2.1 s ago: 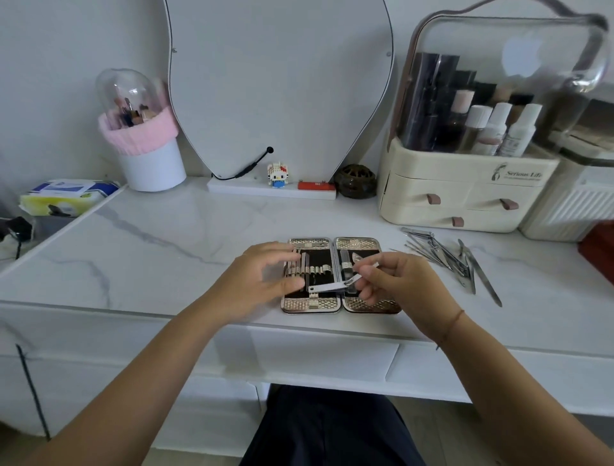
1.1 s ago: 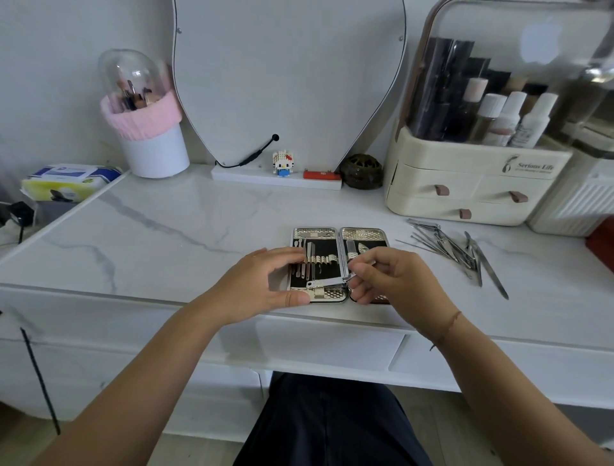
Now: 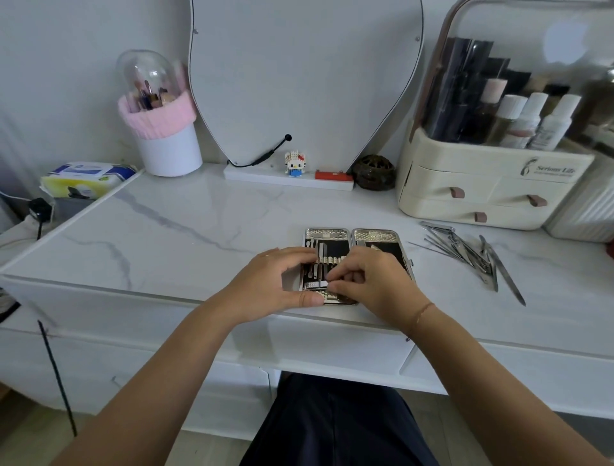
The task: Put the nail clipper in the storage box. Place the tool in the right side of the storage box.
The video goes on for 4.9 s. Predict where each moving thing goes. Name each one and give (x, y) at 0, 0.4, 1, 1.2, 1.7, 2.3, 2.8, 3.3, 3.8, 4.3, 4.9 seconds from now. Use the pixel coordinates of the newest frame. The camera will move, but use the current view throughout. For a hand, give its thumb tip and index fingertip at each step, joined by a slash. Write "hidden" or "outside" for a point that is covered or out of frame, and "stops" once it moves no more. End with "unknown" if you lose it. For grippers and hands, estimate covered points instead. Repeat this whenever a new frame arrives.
thin metal pick: hidden (429, 247) (418, 249) (422, 251) (415, 246) (404, 256) (403, 266) (406, 276) stops
left hand: (326, 298)/(320, 252) (327, 297)/(322, 252) (311, 233)/(310, 223) (311, 233)/(309, 223) (310, 232)/(308, 223) (314, 244)/(310, 223) (308, 243)/(321, 222) (314, 241)/(320, 223) stops
right hand: (327, 284)/(326, 279) (344, 274)/(342, 269) (426, 249)/(430, 255) (435, 249)/(439, 259) (414, 249)/(408, 233) (398, 239)/(400, 236) (392, 251)/(392, 248) (398, 254)/(398, 258) (420, 241)/(404, 249) (435, 244)/(436, 247) (430, 225)/(430, 239)

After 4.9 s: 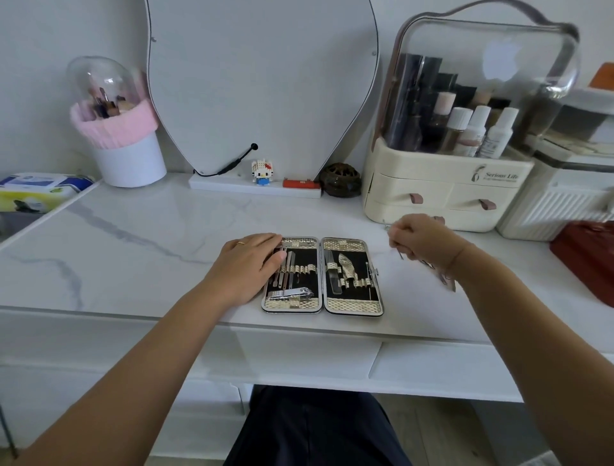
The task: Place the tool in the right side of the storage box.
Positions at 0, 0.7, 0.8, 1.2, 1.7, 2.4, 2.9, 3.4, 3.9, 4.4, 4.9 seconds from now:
thin metal loop-tipped tool: (395, 240) (365, 259) (364, 261) (366, 264) (367, 277) stops
thin metal needle tool: hidden hidden hidden hidden hidden (395, 249) (398, 249) (395, 248) (402, 259) (363, 255) (362, 265)
right hand: (392, 230)/(392, 244) (362, 243)/(361, 234) (363, 245)/(361, 239) (362, 246)/(359, 240) (366, 263)/(359, 261) (397, 248)/(400, 249) (405, 243)/(403, 247) (403, 248)/(402, 252) (400, 250)/(409, 261) (363, 245)/(358, 236) (360, 243)/(359, 247)

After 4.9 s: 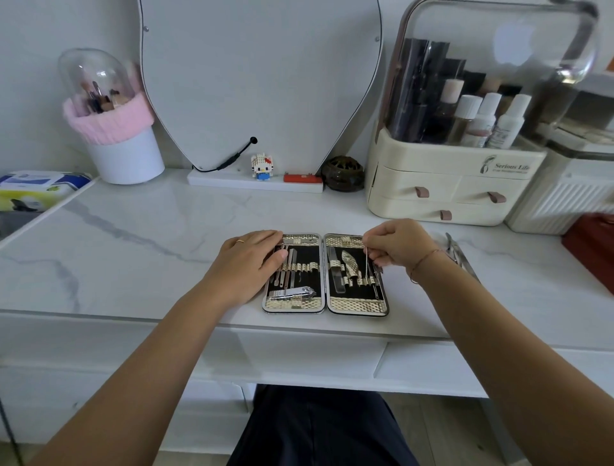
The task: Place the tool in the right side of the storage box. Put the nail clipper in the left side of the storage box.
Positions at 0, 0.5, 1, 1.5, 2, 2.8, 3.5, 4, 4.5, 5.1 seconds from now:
thin metal needle tool: (366, 262) (366, 272) (366, 279) stops
thin metal ear pick: hidden hidden (409, 244) (404, 246) (381, 244) (369, 260) (369, 274) stops
small silver nail clipper: hidden hidden hidden hidden hidden hidden (428, 239) (419, 236) (406, 241) (396, 239)
right hand: (364, 240)/(363, 244) (366, 245)/(368, 257) (425, 238)/(423, 240) (404, 239)/(413, 247) (377, 235)/(374, 238) (367, 243)/(364, 238) (373, 255)/(358, 250) (418, 240)/(421, 241) (405, 244)/(418, 246) (402, 241)/(403, 242)

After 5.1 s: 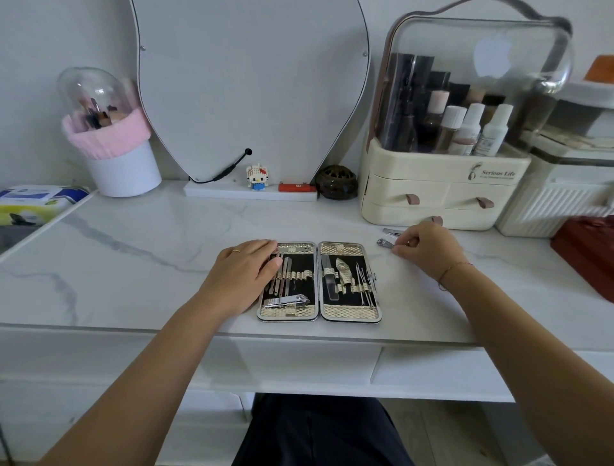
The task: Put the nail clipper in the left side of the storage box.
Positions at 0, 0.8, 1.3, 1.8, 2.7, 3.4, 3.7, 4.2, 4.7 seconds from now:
small silver nail clipper: (389, 245) (321, 239) (323, 242) (323, 235) (313, 246) (296, 299) (274, 271) (278, 283) (254, 308)
left hand: (277, 255)/(277, 235) (320, 232)/(319, 235) (323, 236)/(328, 236) (325, 237)/(323, 242) (304, 248)/(322, 242) (306, 283)/(312, 281) (287, 264)/(288, 264) (272, 285)/(277, 275) (249, 306)/(254, 298)
right hand: (395, 247)/(396, 248) (327, 245)/(328, 246) (329, 245)/(331, 250) (334, 228)/(335, 233) (337, 228)/(336, 235) (298, 265)/(294, 281) (286, 284)/(293, 272) (297, 286)/(295, 286) (321, 287)/(314, 286)

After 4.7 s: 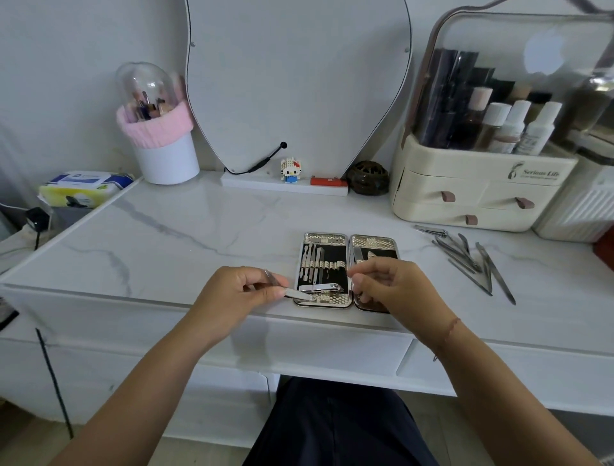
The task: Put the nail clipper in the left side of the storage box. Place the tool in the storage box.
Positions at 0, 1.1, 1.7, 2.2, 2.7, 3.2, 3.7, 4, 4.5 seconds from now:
small silver nail clipper: (292, 292) (317, 294) (329, 297) stops
slim steel cuticle pusher: (453, 254) (453, 254) (453, 254) (453, 254) (444, 250) (448, 224) (371, 255) (370, 266) (374, 286)
left hand: (286, 290)/(293, 282) (312, 282)/(318, 293) (330, 288)/(329, 281) (323, 231)/(326, 229) (317, 229)/(320, 230) (317, 228)/(320, 229) (317, 227)/(321, 233) stops
right hand: (356, 277)/(348, 275) (347, 285)/(339, 280) (349, 289)/(343, 285) (451, 237)/(449, 238) (437, 244)/(456, 251) (443, 205)/(440, 221) (369, 235)/(370, 227) (365, 245)/(364, 243) (383, 240)/(379, 248)

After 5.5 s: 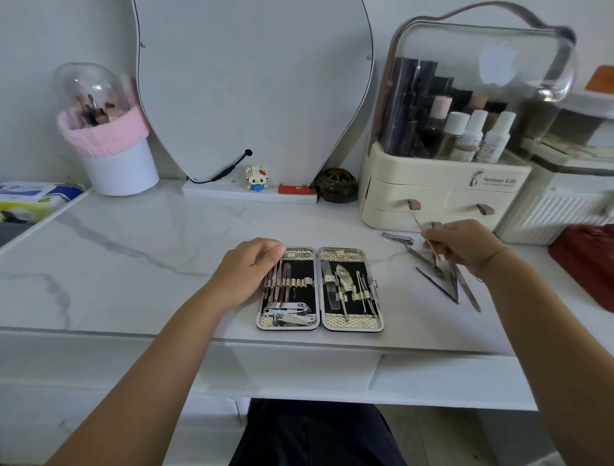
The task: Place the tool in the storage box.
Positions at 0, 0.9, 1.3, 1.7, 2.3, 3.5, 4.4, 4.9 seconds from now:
slim steel manicure stick: (427, 237) (302, 264) (299, 272) (299, 281) stops
flat steel cuticle knife: (454, 282) (454, 282) (454, 282) (454, 282) (454, 282) (461, 278) (297, 256) (293, 276)
right hand: (422, 234)/(434, 247) (303, 241)/(303, 235) (300, 235)/(304, 248) (301, 246)/(302, 256) (442, 237)/(441, 239) (455, 262)/(463, 278) (298, 246)/(300, 231) (295, 249)/(292, 251)

